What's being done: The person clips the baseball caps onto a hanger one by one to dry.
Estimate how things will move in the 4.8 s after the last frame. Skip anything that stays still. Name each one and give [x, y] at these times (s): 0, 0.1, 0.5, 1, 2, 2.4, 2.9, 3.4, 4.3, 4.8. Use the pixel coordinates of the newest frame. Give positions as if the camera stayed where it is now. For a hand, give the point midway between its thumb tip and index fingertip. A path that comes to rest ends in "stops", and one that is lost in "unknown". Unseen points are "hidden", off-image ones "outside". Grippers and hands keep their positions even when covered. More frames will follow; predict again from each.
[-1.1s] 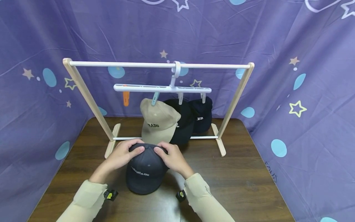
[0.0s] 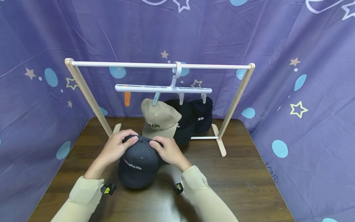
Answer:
dark gray Colorado baseball cap: [138, 162] [138, 161] [137, 159] [134, 157] [132, 149] [132, 145] [133, 142] [133, 140] [131, 137] [132, 136]
left hand: [134, 138] [134, 137] [133, 134] [130, 131] [124, 122] [122, 118] [122, 116] [122, 114] [119, 111] [119, 111]
right hand: [146, 143] [146, 143] [145, 142] [143, 139] [138, 130] [137, 126] [138, 123] [138, 122] [135, 118] [133, 116]

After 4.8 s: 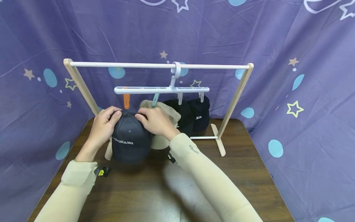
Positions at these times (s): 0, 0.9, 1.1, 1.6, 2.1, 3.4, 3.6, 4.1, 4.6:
right hand: [133, 116] [122, 86] [121, 85] [120, 84] [121, 94] [125, 99] [125, 100] stops

